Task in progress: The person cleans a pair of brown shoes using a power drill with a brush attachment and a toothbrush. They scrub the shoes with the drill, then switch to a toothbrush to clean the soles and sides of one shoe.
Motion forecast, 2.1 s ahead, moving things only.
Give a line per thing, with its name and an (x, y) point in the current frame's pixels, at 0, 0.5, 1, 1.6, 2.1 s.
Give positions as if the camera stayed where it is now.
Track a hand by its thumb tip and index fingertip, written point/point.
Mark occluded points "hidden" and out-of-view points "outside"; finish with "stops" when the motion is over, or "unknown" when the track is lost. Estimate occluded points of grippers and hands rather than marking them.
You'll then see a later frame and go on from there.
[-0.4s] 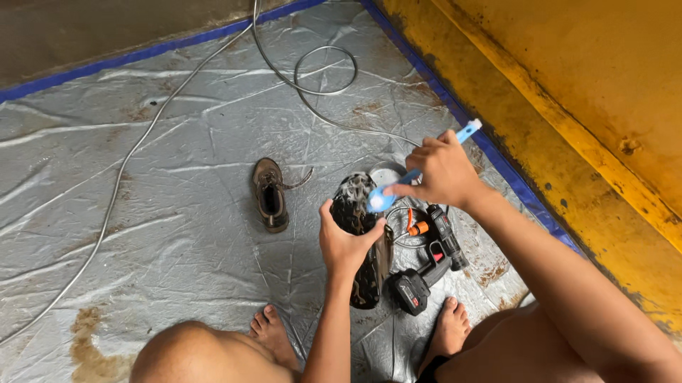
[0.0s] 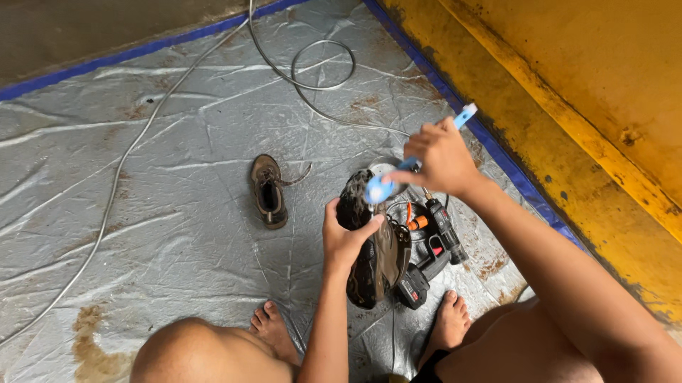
brown shoe with black sole: (374, 245) (376, 256) (377, 252) (354, 226) (363, 227)
light blue scrub brush: (413, 162) (407, 171) (408, 181) (411, 159) (394, 167)
left hand: (382, 220)/(339, 199) (374, 225)/(360, 204) (370, 224)/(356, 203) (383, 224)/(331, 192) (387, 223)/(336, 193)
right hand: (381, 187)/(408, 172) (380, 186)/(407, 175) (385, 189)/(409, 178) (375, 177)/(410, 166) (358, 176)/(395, 170)

